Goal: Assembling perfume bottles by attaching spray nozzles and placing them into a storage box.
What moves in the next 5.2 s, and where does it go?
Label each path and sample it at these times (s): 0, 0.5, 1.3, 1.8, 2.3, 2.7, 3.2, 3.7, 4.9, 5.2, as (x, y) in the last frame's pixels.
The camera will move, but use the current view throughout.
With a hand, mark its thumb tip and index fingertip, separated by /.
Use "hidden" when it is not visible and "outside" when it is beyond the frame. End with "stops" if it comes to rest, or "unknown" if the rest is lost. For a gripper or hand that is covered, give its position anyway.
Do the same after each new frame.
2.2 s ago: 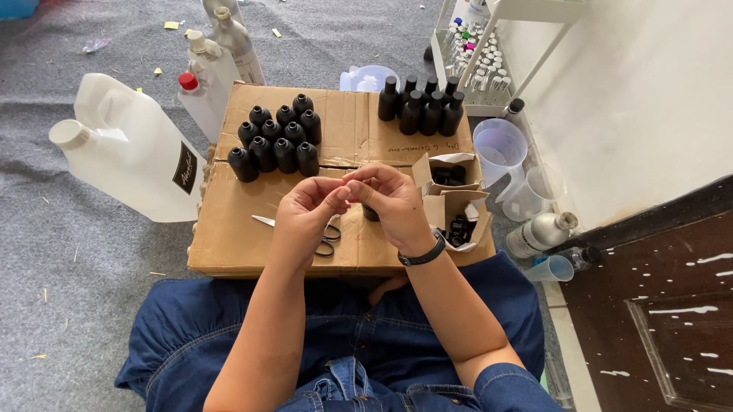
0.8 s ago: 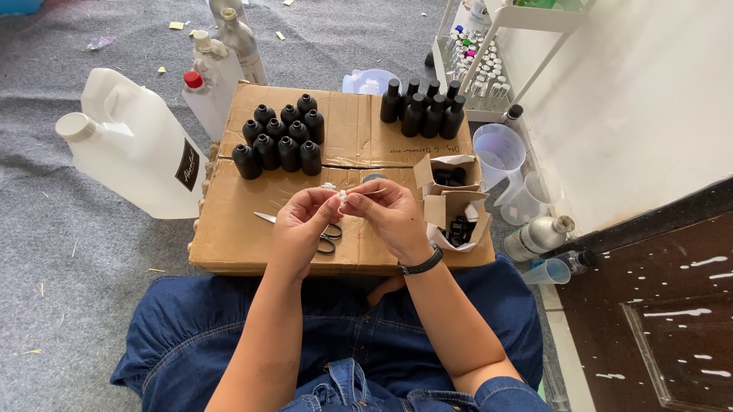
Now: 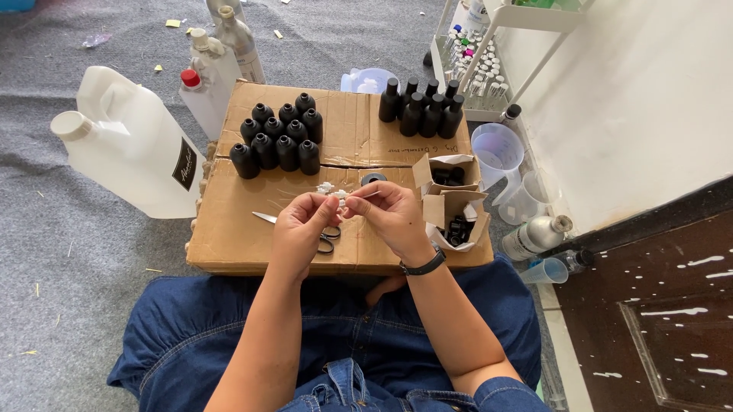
left hand: (333, 197)/(336, 205) (334, 199)/(336, 204) (342, 211)/(333, 198) (325, 198)/(330, 208) (336, 207)/(334, 205) (342, 214)/(335, 201) (339, 211)/(332, 195) (325, 200)/(330, 212) (333, 205)/(338, 215) (333, 202)/(340, 221)
right hand: (348, 200)/(349, 195) (353, 196)/(354, 194) (361, 193)/(360, 193) (360, 196)/(361, 194) (364, 192)/(365, 192) (363, 193)/(364, 194) (364, 193)/(364, 195) (363, 194)/(364, 196) (367, 191)/(367, 196) (369, 189)/(370, 193)

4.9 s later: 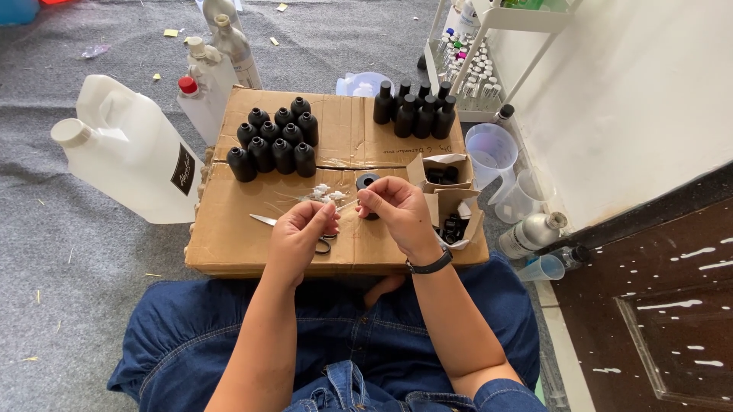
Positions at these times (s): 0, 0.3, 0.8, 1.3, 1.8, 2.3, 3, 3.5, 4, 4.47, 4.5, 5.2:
black-handled scissors: (301, 230) (301, 230) (301, 230) (301, 230) (301, 230) (301, 230) (301, 230) (301, 230) (296, 223) (295, 215) (297, 209) (338, 189)
bunch of white spray nozzles with dip tubes: (330, 212) (329, 213) (314, 209) (337, 213) (331, 214) (313, 219) (304, 220) (279, 217) (275, 221) (272, 228) (272, 230) (298, 203)
left hand: (330, 204)/(335, 214) (329, 202)/(337, 220) (306, 190)/(318, 224) (325, 198)/(341, 224) (335, 207)/(332, 203) (310, 195)/(309, 198) (289, 196)/(290, 194) (261, 195)/(264, 195) (254, 199)/(259, 199) (263, 201)/(267, 200) (264, 201)/(268, 200) (309, 184)/(309, 178)
right hand: (362, 190)/(363, 195) (364, 188)/(365, 192) (393, 168)/(372, 196) (346, 198)/(341, 198) (341, 212)/(341, 206) (332, 228)/(334, 219) (329, 207)/(326, 206) (327, 217)/(316, 213) (324, 237)/(327, 225) (328, 227)/(327, 221) (328, 223)/(326, 216) (321, 228)/(321, 205)

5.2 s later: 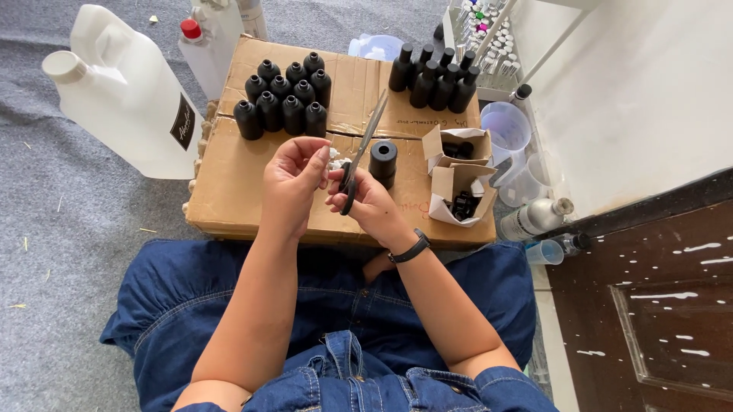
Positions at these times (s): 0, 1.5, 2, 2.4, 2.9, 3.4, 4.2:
black-handled scissors: (359, 156) (345, 161) (346, 163) (345, 163) (346, 162) (345, 162) (354, 155)
right hand: (332, 197)/(332, 173) (323, 206)/(345, 210) (320, 209)/(346, 213) (321, 208)/(348, 213) (331, 208)/(352, 214) (335, 210)/(352, 215) (335, 184)/(343, 201)

